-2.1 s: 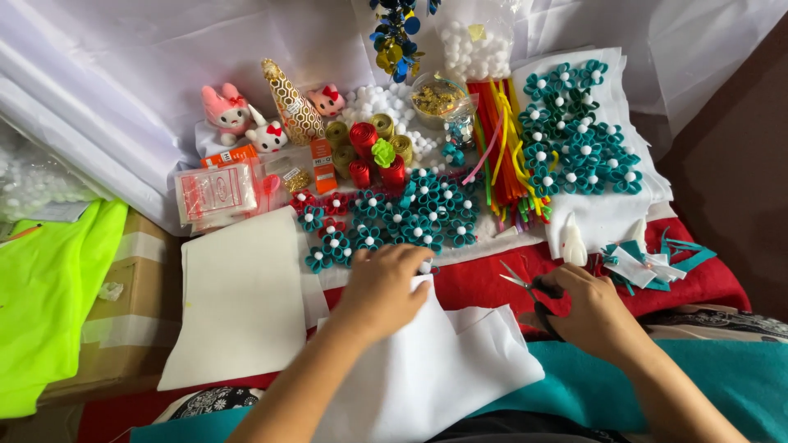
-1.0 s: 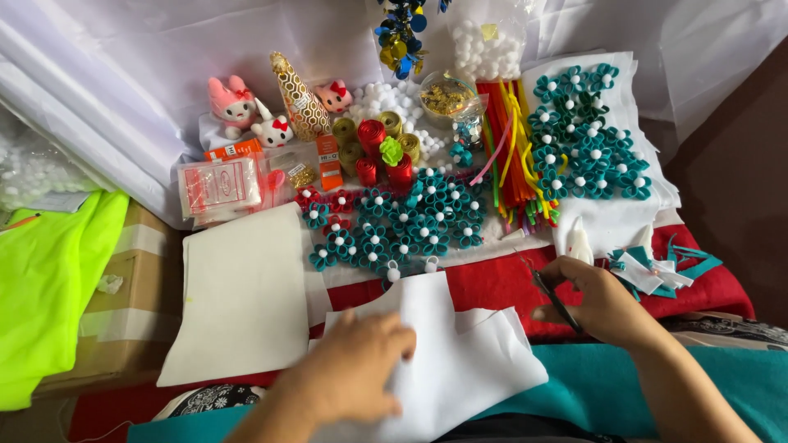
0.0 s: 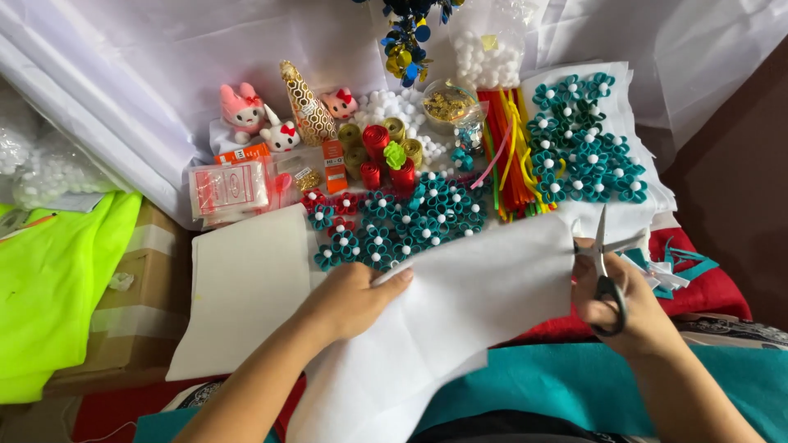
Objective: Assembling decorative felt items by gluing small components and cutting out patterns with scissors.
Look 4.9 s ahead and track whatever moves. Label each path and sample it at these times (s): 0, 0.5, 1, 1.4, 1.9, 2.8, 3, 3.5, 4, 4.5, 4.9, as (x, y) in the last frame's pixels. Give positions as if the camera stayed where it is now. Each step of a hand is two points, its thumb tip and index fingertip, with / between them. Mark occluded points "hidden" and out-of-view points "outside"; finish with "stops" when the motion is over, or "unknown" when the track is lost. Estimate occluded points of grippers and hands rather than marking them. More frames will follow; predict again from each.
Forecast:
black-handled scissors: (603, 278) (576, 250) (545, 265) (539, 263) (575, 253) (565, 265) (562, 293) (563, 376) (571, 355) (490, 341) (587, 295)
large white felt sheet: (437, 314) (409, 331) (409, 328) (413, 329) (395, 330) (403, 328) (408, 321) (410, 327) (404, 321) (437, 300) (360, 306)
left hand: (409, 274)/(364, 310) (387, 351)/(373, 286) (345, 372)/(330, 285) (390, 400)/(384, 358) (427, 308)/(445, 294) (397, 315)/(443, 285) (445, 352)/(477, 344) (487, 358)/(496, 353) (459, 337)/(498, 316) (373, 290)/(398, 269) (238, 317)/(238, 300)
right hand: (581, 305)/(553, 252) (547, 268)/(552, 260) (522, 287)/(526, 269) (516, 280)/(525, 272) (545, 267)/(554, 264) (544, 286)/(564, 276) (545, 312)/(557, 288) (563, 385)/(556, 402) (552, 364)/(559, 345) (473, 362)/(489, 336) (545, 323)/(552, 299)

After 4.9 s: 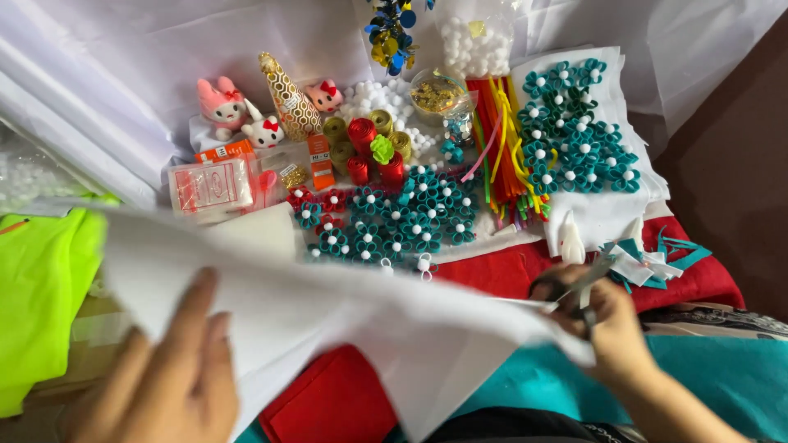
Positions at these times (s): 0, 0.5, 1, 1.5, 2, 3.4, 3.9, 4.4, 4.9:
black-handled scissors: (576, 290) (481, 242) (504, 305) (523, 304) (502, 341) (483, 373) (470, 372) stops
large white felt sheet: (339, 314) (277, 350) (297, 345) (297, 345) (297, 345) (312, 338) stops
left hand: (210, 330)/(208, 312) (177, 409)/(137, 361) (344, 347)/(344, 319) (471, 379)/(459, 378) (322, 397)/(324, 396) (455, 294)/(461, 302) (456, 296)/(476, 308) stops
right hand: (534, 319)/(541, 295) (458, 257)/(473, 228) (496, 339)/(502, 292) (509, 331)/(525, 313) (487, 356)/(513, 354) (470, 396)/(492, 375) (455, 381)/(490, 385) stops

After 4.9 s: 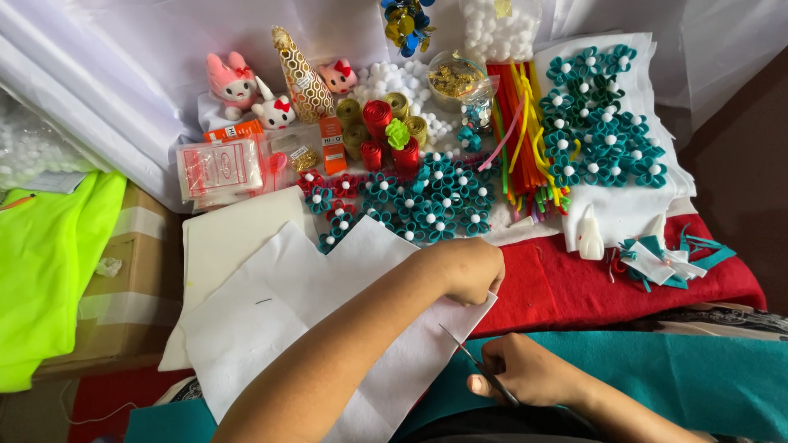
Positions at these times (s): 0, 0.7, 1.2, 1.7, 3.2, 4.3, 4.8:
black-handled scissors: (480, 367) (478, 365) (471, 356) (474, 357) (467, 348) stops
right hand: (463, 382)/(503, 381) (464, 383)/(503, 381) (456, 372)/(494, 371) (462, 375)/(499, 373) (456, 367)/(463, 355) (447, 363)/(469, 360) (445, 359)/(459, 354)

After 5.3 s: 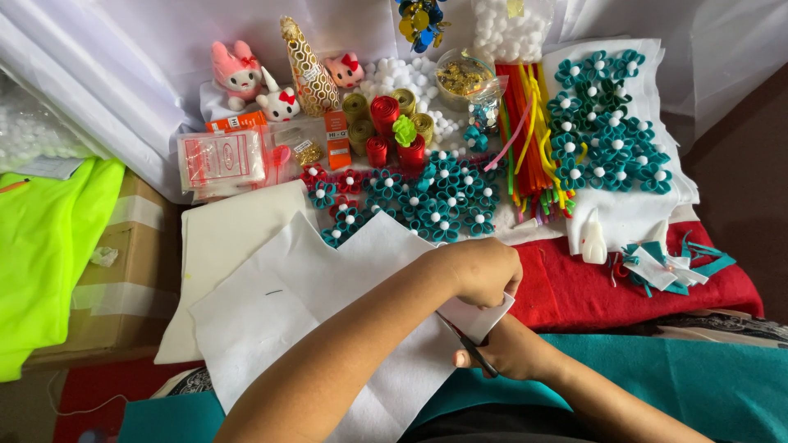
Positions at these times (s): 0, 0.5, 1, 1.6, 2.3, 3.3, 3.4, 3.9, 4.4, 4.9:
black-handled scissors: (468, 346) (468, 346) (465, 343) (461, 340) (464, 341) (526, 285) (536, 279) (533, 318) (543, 254) (509, 249)
large white felt sheet: (335, 326) (335, 326) (336, 325) (336, 324) (337, 325) (342, 323) (343, 324) (351, 324) (355, 329) (361, 325)
left hand: (484, 297)/(505, 305) (484, 296)/(505, 305) (489, 294)/(508, 304) (490, 288)/(508, 299) (486, 292)/(508, 299) (492, 282)/(506, 280) (477, 279)/(488, 280) (475, 316)/(481, 327) (491, 329)/(494, 333) (499, 334)/(502, 333)
right hand: (451, 360)/(462, 350) (450, 358)/(459, 347) (440, 350)/(434, 319) (436, 345)/(432, 315) (441, 348)/(452, 334) (498, 306)/(505, 280) (503, 303)/(511, 280) (510, 348)/(504, 316) (548, 278)/(556, 253) (514, 272)/(522, 250)

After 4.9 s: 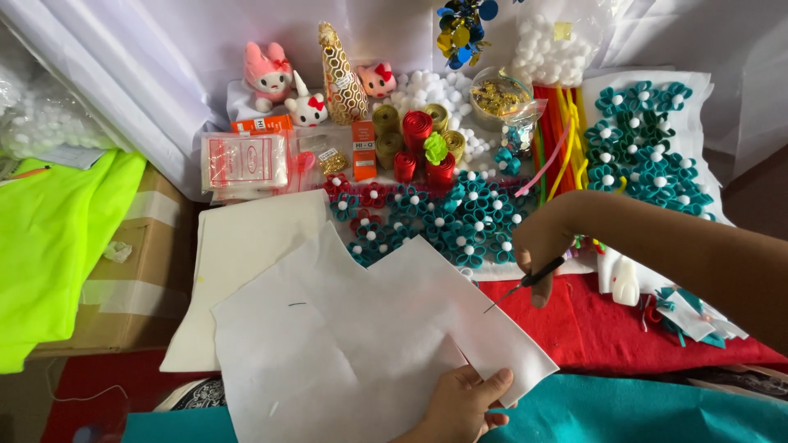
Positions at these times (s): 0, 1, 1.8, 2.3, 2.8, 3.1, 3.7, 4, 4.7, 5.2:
black-handled scissors: (527, 282) (510, 287) (512, 291) (512, 292) (514, 291) (509, 296) (510, 298) (510, 299) (506, 302) (498, 307)
left hand: (510, 369)/(511, 366) (506, 350)/(508, 348) (511, 352)/(506, 346) (513, 353)/(508, 346) (502, 337)/(500, 337) (506, 343)/(502, 337) (506, 344)/(505, 337) (508, 344)/(508, 340) stops
right hand: (533, 309)/(540, 283) (519, 307)/(539, 288) (517, 314)/(541, 295) (522, 316)/(540, 293) (527, 314)/(543, 289) (517, 318)/(539, 302) (526, 320)/(538, 301) (520, 321)/(536, 304) (523, 322)/(531, 300) (510, 326)/(518, 315)

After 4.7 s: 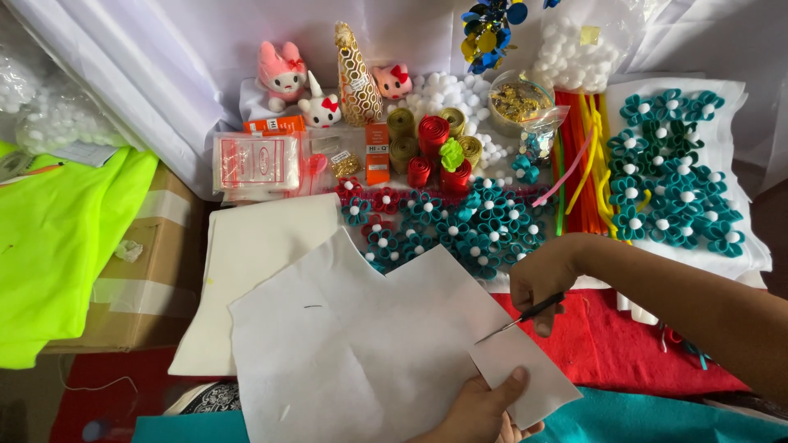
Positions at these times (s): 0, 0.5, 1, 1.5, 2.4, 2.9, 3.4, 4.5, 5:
black-handled scissors: (522, 317) (513, 322) (513, 323) (504, 329) (505, 330) (500, 332) (560, 332) (637, 428) (637, 428)
large white felt sheet: (380, 348) (379, 348) (379, 348) (377, 348) (374, 348) (362, 349) (362, 349) (359, 366) (333, 371)
small white felt rectangle: hidden hidden hidden hidden (526, 378) (547, 398) (533, 425) (593, 432) (593, 432)
left hand: (525, 362)/(522, 355) (525, 364)/(523, 357) (525, 365)/(524, 356) (525, 364)/(527, 361) (528, 365)/(527, 358) (554, 390)/(560, 385) (543, 436)/(528, 422) (297, 434)/(313, 423) (311, 442)/(296, 413)
right hand: (540, 341)/(548, 317) (527, 344)/(534, 331) (531, 345)/(538, 327) (522, 351)/(524, 340) (521, 347)/(524, 335) (517, 348)/(530, 331) (599, 340)/(566, 310) (524, 340)/(524, 304) (407, 415)/(401, 385)

